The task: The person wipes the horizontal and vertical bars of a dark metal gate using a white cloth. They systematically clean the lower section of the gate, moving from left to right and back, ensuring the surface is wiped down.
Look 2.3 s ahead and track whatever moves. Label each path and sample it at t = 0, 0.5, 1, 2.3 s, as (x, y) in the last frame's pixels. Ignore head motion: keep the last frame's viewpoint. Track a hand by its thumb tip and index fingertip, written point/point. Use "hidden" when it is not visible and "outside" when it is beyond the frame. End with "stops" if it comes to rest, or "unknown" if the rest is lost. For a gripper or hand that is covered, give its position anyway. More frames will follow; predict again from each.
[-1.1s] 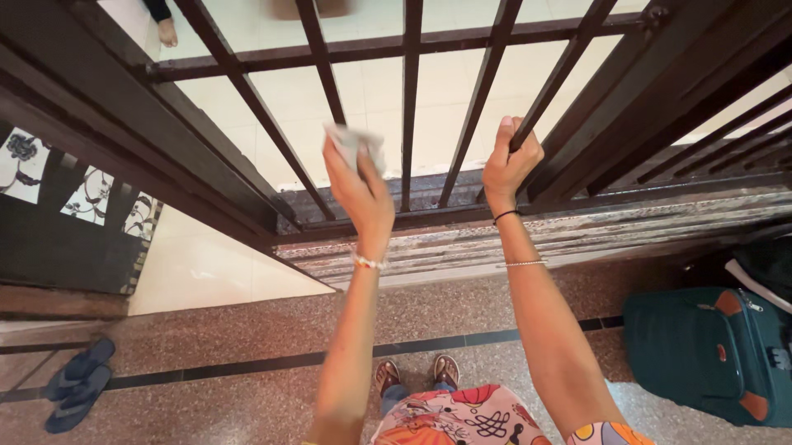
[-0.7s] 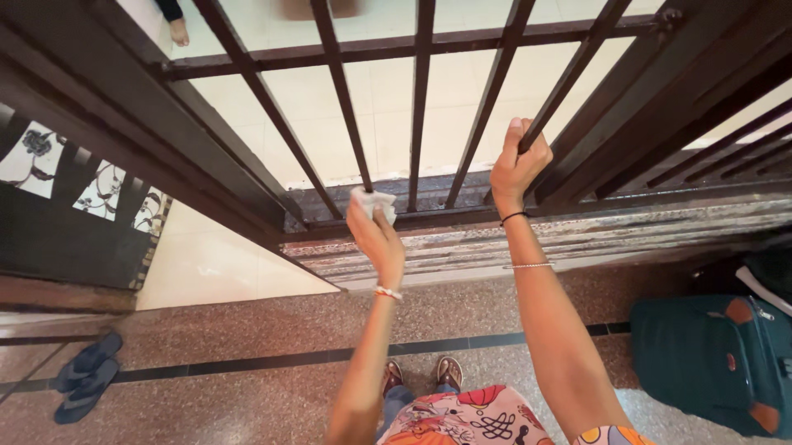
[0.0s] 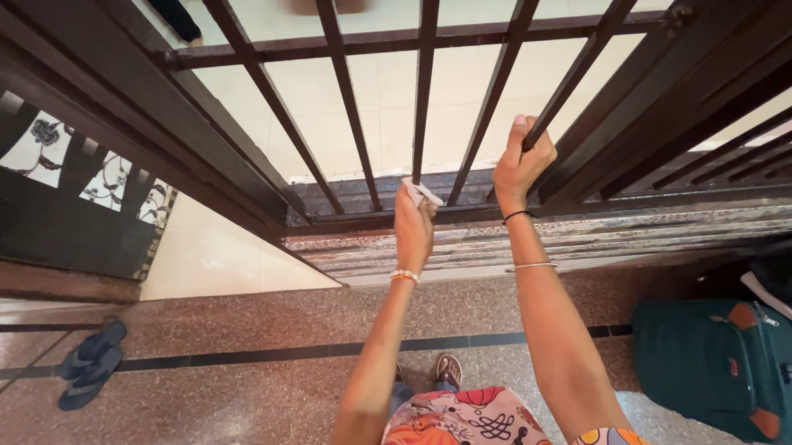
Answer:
white cloth: (422, 193) (432, 106) (423, 193) (442, 116)
left hand: (423, 193)/(413, 180) (432, 115)/(410, 90) (423, 193)/(412, 182) (442, 129)/(413, 100)

